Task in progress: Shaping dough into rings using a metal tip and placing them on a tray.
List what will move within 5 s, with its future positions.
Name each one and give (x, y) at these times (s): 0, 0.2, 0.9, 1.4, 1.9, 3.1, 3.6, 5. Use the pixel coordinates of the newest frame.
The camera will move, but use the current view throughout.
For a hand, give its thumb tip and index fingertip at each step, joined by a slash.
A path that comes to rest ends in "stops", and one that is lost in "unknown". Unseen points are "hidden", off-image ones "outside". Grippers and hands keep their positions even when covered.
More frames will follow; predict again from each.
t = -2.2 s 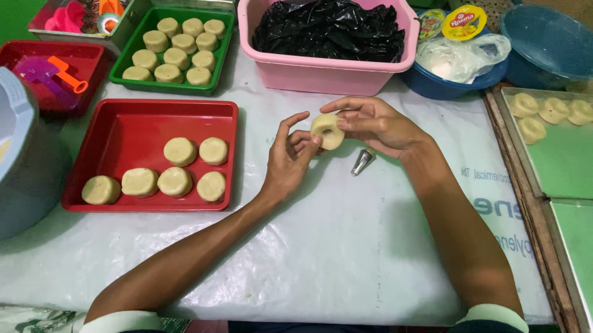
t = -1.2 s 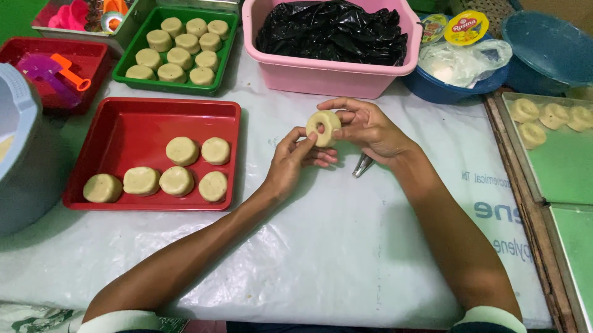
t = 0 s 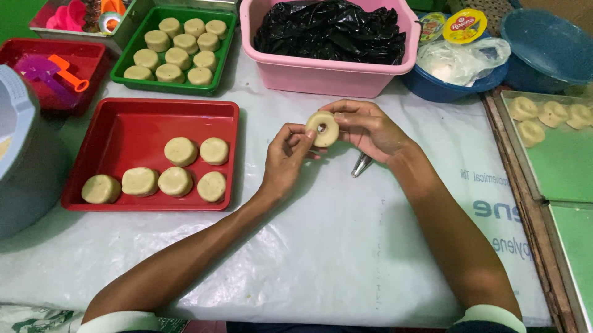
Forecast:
pale dough ring: (322, 129) (321, 127) (318, 121) (322, 126) (324, 125) (563, 126) (544, 131) hidden
left hand: (310, 132)/(312, 131) (317, 137)/(310, 129) (316, 137)/(292, 110) (319, 140)/(302, 113) (313, 135)/(302, 112) (511, 212)/(525, 191) (520, 227)/(537, 208) (358, 230)/(364, 209)
right hand: (338, 115)/(323, 109) (331, 121)/(322, 107) (336, 133)/(322, 101) (335, 139)/(320, 104) (331, 127)/(320, 110) (578, 117)/(570, 116) (553, 124)/(553, 124) (491, 107)/(498, 79)

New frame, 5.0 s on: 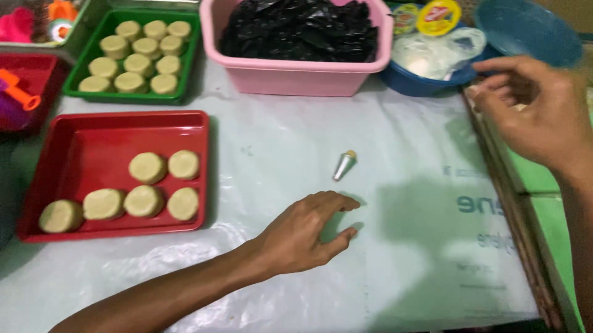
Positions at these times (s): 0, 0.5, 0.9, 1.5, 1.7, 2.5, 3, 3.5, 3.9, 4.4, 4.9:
round pale dough piece: (147, 166) (147, 166) (147, 166) hidden hidden (166, 167) (268, 119) (296, 135) (303, 144) (306, 149) (308, 157)
left hand: (347, 233)/(352, 210) (283, 204)/(280, 193) (278, 186)/(270, 190) (276, 187)/(270, 184) (269, 190)/(265, 185) (270, 193)/(271, 177) (275, 185)/(276, 159) (295, 134)/(295, 132) (314, 156)/(304, 134) (307, 165)/(310, 131) (314, 173)/(307, 147)
right hand: (477, 96)/(483, 67) (248, 139)/(238, 125) (152, 172)/(142, 154) (151, 170)/(151, 161) (153, 171)/(158, 161) (171, 178)/(162, 162) (268, 116)/(262, 92) (295, 162)/(292, 114) (302, 159)/(299, 130) (341, 138)/(334, 109) (350, 161)/(351, 149)

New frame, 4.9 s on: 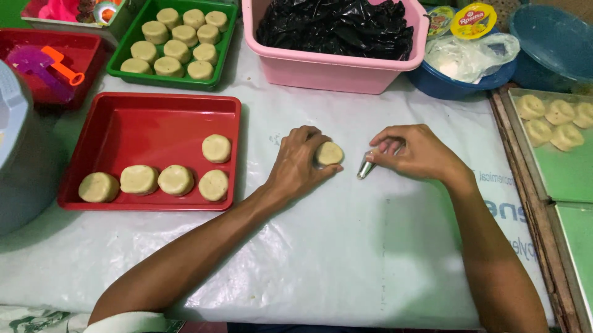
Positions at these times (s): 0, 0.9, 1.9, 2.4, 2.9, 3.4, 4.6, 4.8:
metal piping tip: (367, 166) (349, 136) (329, 145) (329, 145) (331, 146) (328, 147) stops
right hand: (374, 160)/(374, 148) (356, 143)/(349, 115) (337, 149)/(325, 128) (338, 146)/(330, 134) (340, 148)/(331, 140) (336, 149)/(329, 141) (334, 154)/(330, 147) (334, 154)/(330, 147)

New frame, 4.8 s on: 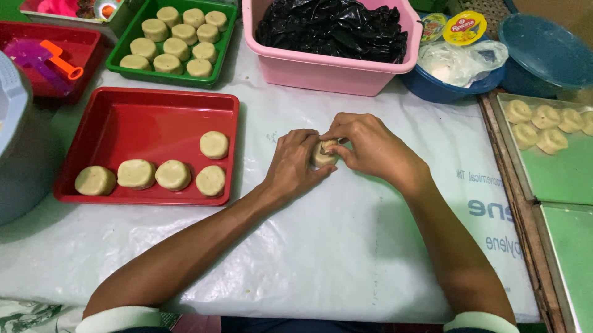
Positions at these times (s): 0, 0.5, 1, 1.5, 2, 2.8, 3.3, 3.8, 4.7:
metal piping tip: (327, 147) (328, 147) (326, 147) (326, 142) (326, 144) (327, 142) (328, 145) (331, 142) (351, 163)
left hand: (333, 170)/(323, 145) (332, 168)/(323, 145) (332, 170)/(322, 144) (332, 169)/(323, 143) (333, 170)/(322, 142) (333, 170)/(324, 142) (332, 171)/(323, 141) (330, 170)/(323, 136) (332, 171)/(323, 157)
right hand: (334, 152)/(330, 145) (334, 151)/(329, 146) (335, 155)/(328, 141) (329, 146)/(331, 139) (328, 151)/(327, 139) (323, 148)/(324, 135) (330, 151)/(327, 140) (334, 150)/(336, 140) (358, 161)/(364, 162)

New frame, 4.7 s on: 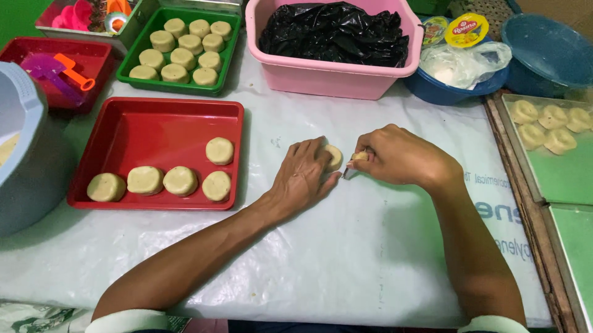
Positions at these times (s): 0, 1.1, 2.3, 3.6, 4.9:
round pale dough piece: (331, 157) hidden (330, 157) (333, 151) (588, 139)
left hand: (335, 175)/(327, 162) (341, 181)/(340, 145) (328, 158)/(319, 141) (328, 153)/(317, 117) (536, 215)/(553, 198)
right hand: (360, 165)/(367, 166) (360, 168)/(375, 173) (362, 157)/(365, 160) (335, 157)/(330, 145) outside/(590, 134)

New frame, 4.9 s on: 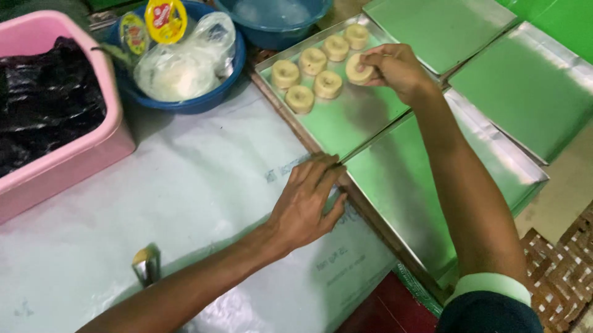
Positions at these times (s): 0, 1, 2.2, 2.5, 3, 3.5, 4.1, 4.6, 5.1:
round pale dough piece: (360, 68) (352, 79) (352, 79) hidden hidden hidden hidden hidden hidden
round pale dough piece: outside outside outside outside outside outside outside (61, 275) (54, 283)
left hand: (343, 195)/(346, 170) (346, 206)/(342, 178) outside outside outside outside outside (48, 281)/(60, 268) (86, 291)/(39, 266)
right hand: (364, 58)/(362, 59) (370, 62)/(364, 61) outside/(60, 313) outside outside outside outside (66, 283)/(37, 269) (111, 297)/(132, 273)

